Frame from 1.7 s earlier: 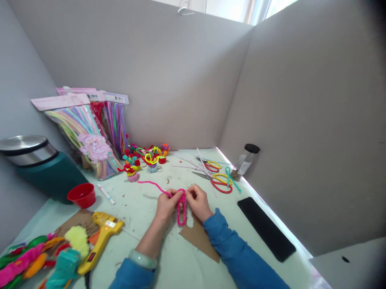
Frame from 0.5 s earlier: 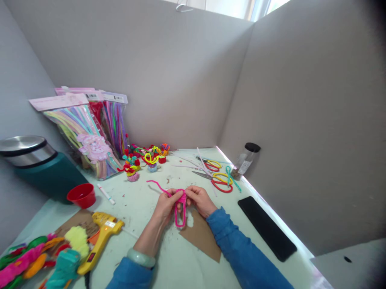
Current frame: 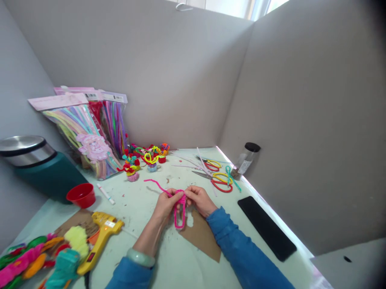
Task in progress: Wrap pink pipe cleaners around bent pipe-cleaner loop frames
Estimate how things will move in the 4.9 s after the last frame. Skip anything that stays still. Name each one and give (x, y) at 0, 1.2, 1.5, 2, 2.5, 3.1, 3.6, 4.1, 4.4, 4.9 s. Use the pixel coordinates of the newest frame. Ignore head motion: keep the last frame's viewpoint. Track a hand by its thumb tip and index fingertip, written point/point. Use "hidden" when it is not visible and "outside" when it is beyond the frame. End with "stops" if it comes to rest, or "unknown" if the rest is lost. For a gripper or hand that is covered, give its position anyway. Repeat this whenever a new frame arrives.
pink pipe-cleaner loop frame with pink wrapping: (180, 208) (180, 198) (182, 198) (183, 197) (183, 196) (186, 195) (182, 193) stops
left hand: (183, 192)/(180, 196) (180, 189)/(178, 191) (182, 191)/(181, 190) (180, 188)/(182, 197) (179, 188)/(178, 195) (181, 191)/(183, 186) (180, 190)/(181, 189) stops

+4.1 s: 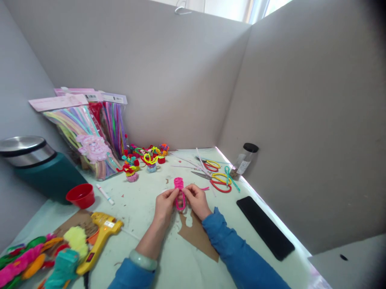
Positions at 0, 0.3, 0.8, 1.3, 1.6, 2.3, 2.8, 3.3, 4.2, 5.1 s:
left hand: (180, 189)/(181, 191) (179, 189)/(180, 190) (179, 189)/(181, 191) (181, 190)/(183, 193) (181, 189)/(182, 195) (182, 190)/(181, 197) (182, 190)/(182, 196) (182, 191)/(182, 198) (183, 194)/(180, 202) (183, 191)/(184, 201)

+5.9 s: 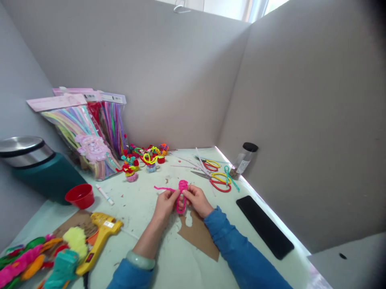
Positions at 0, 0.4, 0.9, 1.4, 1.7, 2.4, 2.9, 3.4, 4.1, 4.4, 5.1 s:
pink pipe-cleaner loop frame with pink wrapping: (182, 197) (182, 197) (183, 196) (184, 197) (185, 197) (187, 193) (184, 193) (182, 195) (176, 191) (180, 193) (179, 196)
left hand: (181, 189)/(182, 197) (182, 190)/(181, 197) (179, 189)/(179, 193) (180, 189)/(179, 192) (180, 189)/(181, 195) (186, 195)/(186, 190) (183, 193)/(184, 190) (180, 190)/(183, 198) (174, 186)/(177, 192) (178, 188)/(180, 196) (178, 189)/(182, 198)
right hand: (183, 191)/(184, 195) (182, 192)/(183, 195) (183, 191)/(183, 194) (182, 191)/(182, 194) (183, 193)/(182, 195) (185, 189)/(183, 189) (184, 189)/(183, 189) (183, 191)/(184, 196) (184, 189)/(181, 188) (184, 191)/(185, 195) (183, 191)/(184, 193)

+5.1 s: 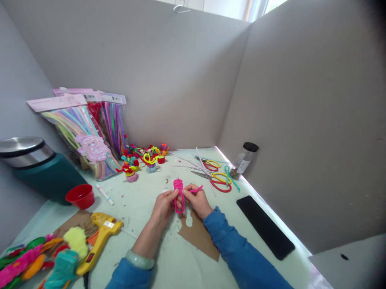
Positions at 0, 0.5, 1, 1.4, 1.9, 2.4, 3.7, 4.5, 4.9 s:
left hand: (179, 189)/(182, 198) (180, 189)/(179, 198) (183, 194)/(180, 201) (183, 194)/(181, 204) (184, 195)/(181, 203) (183, 194)/(182, 201) (180, 190)/(180, 197) stops

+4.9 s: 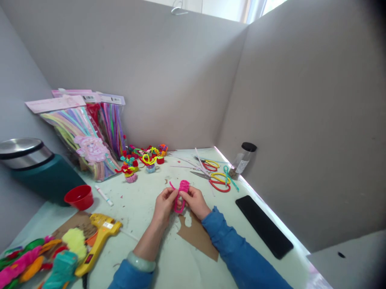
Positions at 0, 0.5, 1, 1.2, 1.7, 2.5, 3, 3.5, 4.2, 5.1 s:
left hand: (179, 190)/(177, 193) (179, 190)/(179, 193) (183, 194)/(184, 187) (183, 194)/(182, 186) (180, 191)/(180, 187) (176, 188)/(176, 190) (179, 190)/(179, 198) stops
right hand: (181, 192)/(181, 195) (183, 189)/(183, 192) (185, 188)/(183, 189) (185, 188)/(184, 189) (185, 188)/(184, 191) (182, 190)/(182, 186) (182, 192)/(183, 195) (183, 190)/(183, 194) (184, 189)/(187, 194) (183, 190)/(182, 192)

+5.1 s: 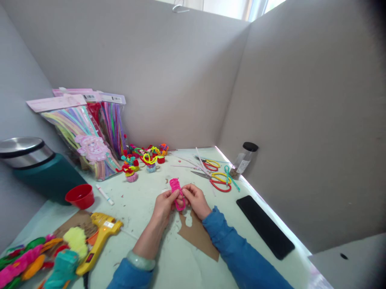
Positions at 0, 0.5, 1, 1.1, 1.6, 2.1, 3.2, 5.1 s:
pink pipe-cleaner loop frame with pink wrapping: (177, 194) (177, 195) (177, 196) (178, 197) (179, 199) (180, 202) (178, 197) (175, 197)
left hand: (180, 190)/(182, 197) (181, 192)/(182, 198) (180, 191)/(180, 200) (181, 192)/(181, 202) (182, 195)/(181, 205) (184, 199)/(182, 208) (182, 193)/(183, 202) (47, 234)/(44, 240)
right hand: (183, 190)/(183, 191) (182, 193)/(182, 194) (184, 189)/(183, 193) (184, 190)/(183, 193) (183, 194)/(184, 194) (183, 199)/(184, 198) (181, 197)/(182, 196) (179, 197)/(181, 200)

